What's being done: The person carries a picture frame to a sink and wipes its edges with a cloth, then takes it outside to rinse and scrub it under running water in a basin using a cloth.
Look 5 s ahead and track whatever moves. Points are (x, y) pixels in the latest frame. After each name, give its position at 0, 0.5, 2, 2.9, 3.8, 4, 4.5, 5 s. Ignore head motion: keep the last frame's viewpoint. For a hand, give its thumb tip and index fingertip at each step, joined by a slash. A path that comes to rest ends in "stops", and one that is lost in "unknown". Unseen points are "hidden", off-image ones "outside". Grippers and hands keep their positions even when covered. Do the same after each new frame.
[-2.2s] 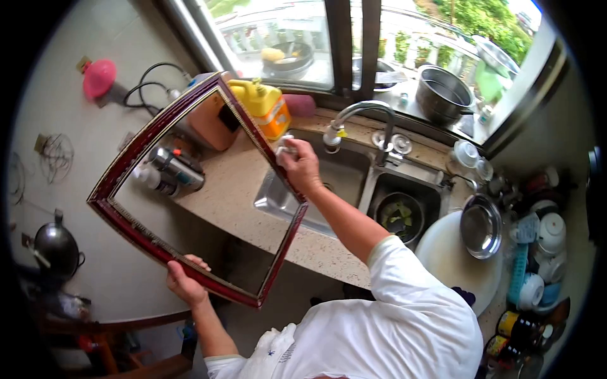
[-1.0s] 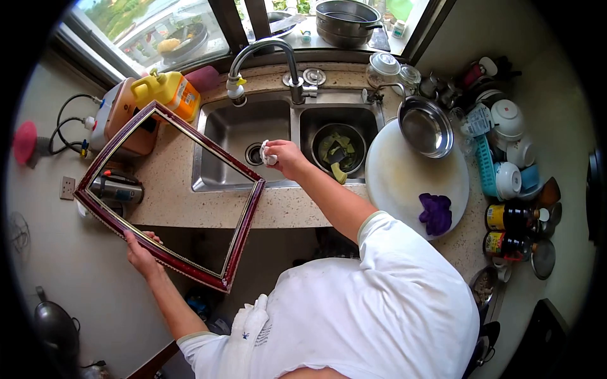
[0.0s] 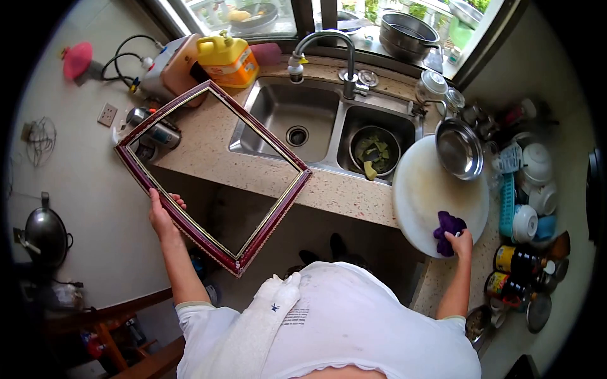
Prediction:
dark red picture frame: (214, 173) (175, 262) (117, 344) (67, 262) (55, 187) (57, 169) (65, 132) (78, 99)
crumpled white wipe: (375, 182) (393, 208) (120, 312) (76, 239) (66, 175) (67, 165) (74, 133) (79, 108)
purple cloth: (448, 232) (375, 201) (121, 311) (78, 237) (68, 173) (70, 163) (77, 131) (82, 106)
left hand: (150, 190)/(168, 195) (132, 291)/(149, 292) (116, 353)/(120, 352) (64, 270)/(67, 270) (51, 192)/(53, 193) (53, 171)/(55, 173) (62, 132)/(63, 134) (76, 96)/(77, 98)
right hand: (448, 234)/(459, 232) (379, 205)/(379, 200) (117, 313)/(118, 311) (74, 236)/(75, 236) (66, 172)/(66, 172) (67, 162)/(68, 162) (74, 130)/(75, 130) (80, 104)/(81, 105)

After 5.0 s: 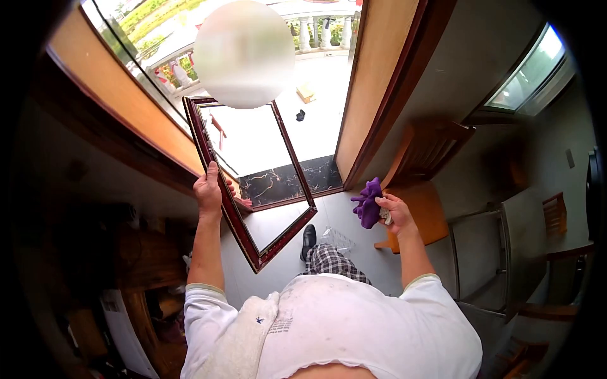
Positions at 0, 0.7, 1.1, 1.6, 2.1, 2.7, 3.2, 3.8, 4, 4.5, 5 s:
dark red picture frame: (253, 178) (235, 56) (277, 21) (340, 9) (392, 6) (442, 21) (470, 32) (493, 43) (500, 48) (512, 57) (517, 61)
crumpled white wipe: (385, 215) (303, 78) (328, 49) (376, 52) (413, 42) (452, 51) (478, 52) (502, 61) (506, 64) (515, 73) (523, 76)
purple cloth: (368, 203) (296, 73) (325, 44) (375, 48) (413, 40) (452, 50) (478, 51) (501, 60) (506, 63) (515, 73) (523, 77)
left hand: (213, 162)/(222, 178) (213, 49)/(216, 57) (263, 11)/(263, 18) outside/(328, 2) outside (439, 12)/(437, 14) (469, 25)/(468, 27) (493, 38)/(491, 39) (500, 44)/(498, 45) (512, 53)/(510, 53) (517, 58)/(516, 58)
right hand: (377, 195)/(375, 196) (300, 70)/(301, 72) (330, 42)/(331, 45) (378, 47)/(378, 50) (416, 39)/(415, 41) (455, 50)/(454, 52) (480, 52)/(480, 53) (502, 60)/(502, 61) (507, 64)/(507, 64) (516, 73)/(516, 74) (524, 77)/(524, 78)

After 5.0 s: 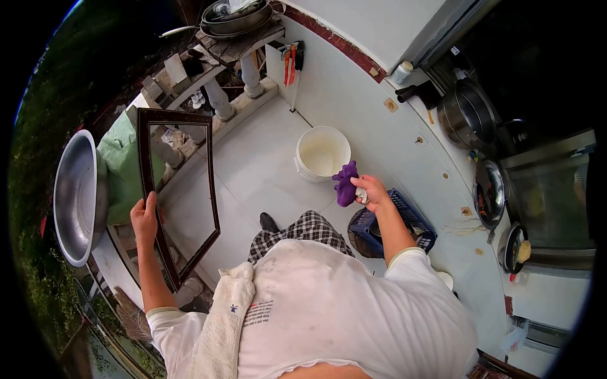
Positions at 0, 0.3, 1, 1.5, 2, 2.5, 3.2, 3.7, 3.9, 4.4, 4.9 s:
dark red picture frame: (181, 192) (176, 163) (190, 148) (165, 182) (161, 270) (149, 279) (167, 316) (206, 303) (204, 281) (199, 207) (202, 154)
crumpled white wipe: (361, 195) (364, 189) (305, 144) (201, 167) (125, 193) (101, 177) (61, 171) (220, 153) (250, 143) (287, 136) (313, 169)
purple cloth: (345, 184) (351, 176) (289, 138) (170, 190) (174, 277) (159, 289) (173, 316) (209, 307) (209, 287) (201, 217) (204, 169)
large steel basin: (81, 197) (81, 197) (81, 197) (81, 197) (81, 197) (79, 200) (90, 211) (220, 197) (243, 172) (263, 123) (274, 141)
left hand: (152, 192)/(156, 208) (155, 154)/(153, 169) (180, 136)/(181, 149) (163, 177)/(168, 183) (168, 272)/(168, 270) (155, 288)/(156, 287) (167, 317)/(166, 315) (201, 304)/(200, 303) (201, 285)/(201, 283) (195, 215)/(194, 215) (198, 166)/(194, 167)
right hand: (354, 179)/(357, 180) (359, 172)/(361, 174) (291, 135)/(295, 136) (167, 191)/(167, 190) (112, 191)/(119, 194) (89, 179)/(93, 180) (49, 175)/(52, 176) (204, 149)/(208, 151) (239, 137)/(241, 139) (279, 130)/(282, 133) (307, 160)/(310, 165)

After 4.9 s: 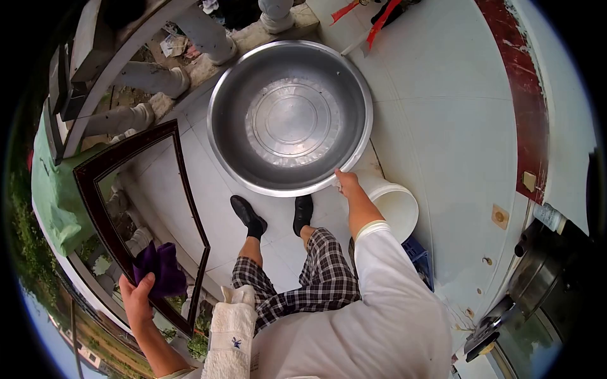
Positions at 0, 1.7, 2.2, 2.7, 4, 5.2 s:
dark red picture frame: (152, 226) (287, 108) hidden hidden (277, 97) (287, 96)
crumpled white wipe: (338, 185) hidden hidden hidden (324, 88) hidden
purple cloth: (161, 269) (278, 110) (264, 97) (255, 89) stops
left hand: (150, 276)/(143, 261) (280, 100)/(282, 98) unknown
right hand: (334, 168)/(336, 176) outside/(411, 8) unknown

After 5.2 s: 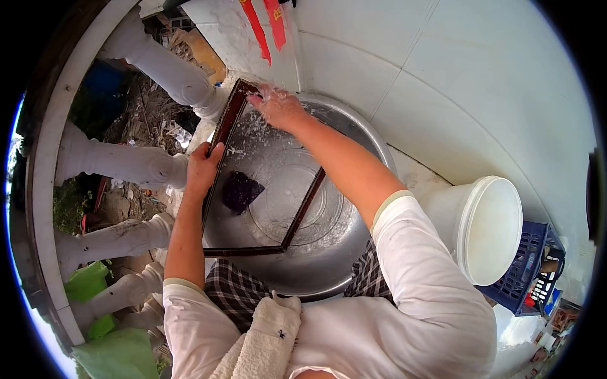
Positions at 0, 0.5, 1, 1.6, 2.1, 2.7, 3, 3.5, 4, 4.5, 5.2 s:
dark red picture frame: (259, 178) (264, 180) (239, 196) (234, 192) (253, 190) (255, 187) (269, 186) (276, 191) (270, 193) (271, 196) (269, 200)
purple cloth: (241, 192) (241, 192) (241, 192) (258, 180) (248, 114) (228, 115) (297, 128) (241, 162) (242, 99) (250, 96) (244, 244)
left hand: (221, 144)/(216, 155) (211, 152)/(213, 162) (187, 172)/(193, 185) (194, 175)/(199, 179) (215, 162)/(215, 170) (223, 161)/(222, 167) (247, 150)/(244, 159) (214, 140)/(233, 160) (223, 140)/(241, 159) (241, 146)/(247, 158) (214, 145)/(241, 154)
right hand: (255, 103)/(264, 84) (234, 105)/(247, 98) (268, 180)/(261, 168) (254, 174)/(255, 169) (253, 122)/(257, 111) (226, 128)/(234, 112) (285, 113)/(290, 112) (240, 185)/(240, 158) (234, 119)/(240, 103) (255, 106)/(260, 99) (245, 270)/(236, 245)

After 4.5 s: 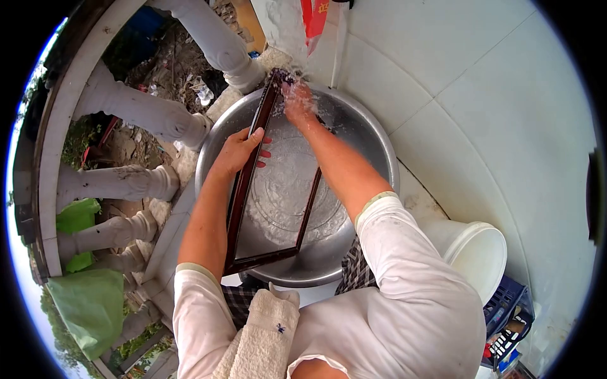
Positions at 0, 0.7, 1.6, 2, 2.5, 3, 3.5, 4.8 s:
dark red picture frame: (277, 180) (274, 183) (260, 182) (258, 179) (257, 188) (258, 179) (259, 157) (255, 147)
purple cloth: (283, 79) (239, 219) (226, 187) (223, 252) (220, 251) (259, 231) (297, 173) (283, 72)
left hand: (262, 126)/(264, 138) (236, 118)/(259, 132) (224, 137)/(239, 151) (241, 140)/(243, 160) (227, 145)/(233, 163) (225, 144)/(232, 160) (198, 154)/(211, 175) (207, 119)/(217, 140)
right hand: (285, 90)/(291, 85) (234, 242)/(231, 217) (218, 202)/(225, 191) (229, 267)/(225, 263) (225, 265)/(213, 254) (264, 254)/(260, 250) (303, 156)/(305, 161) (276, 64)/(291, 53)

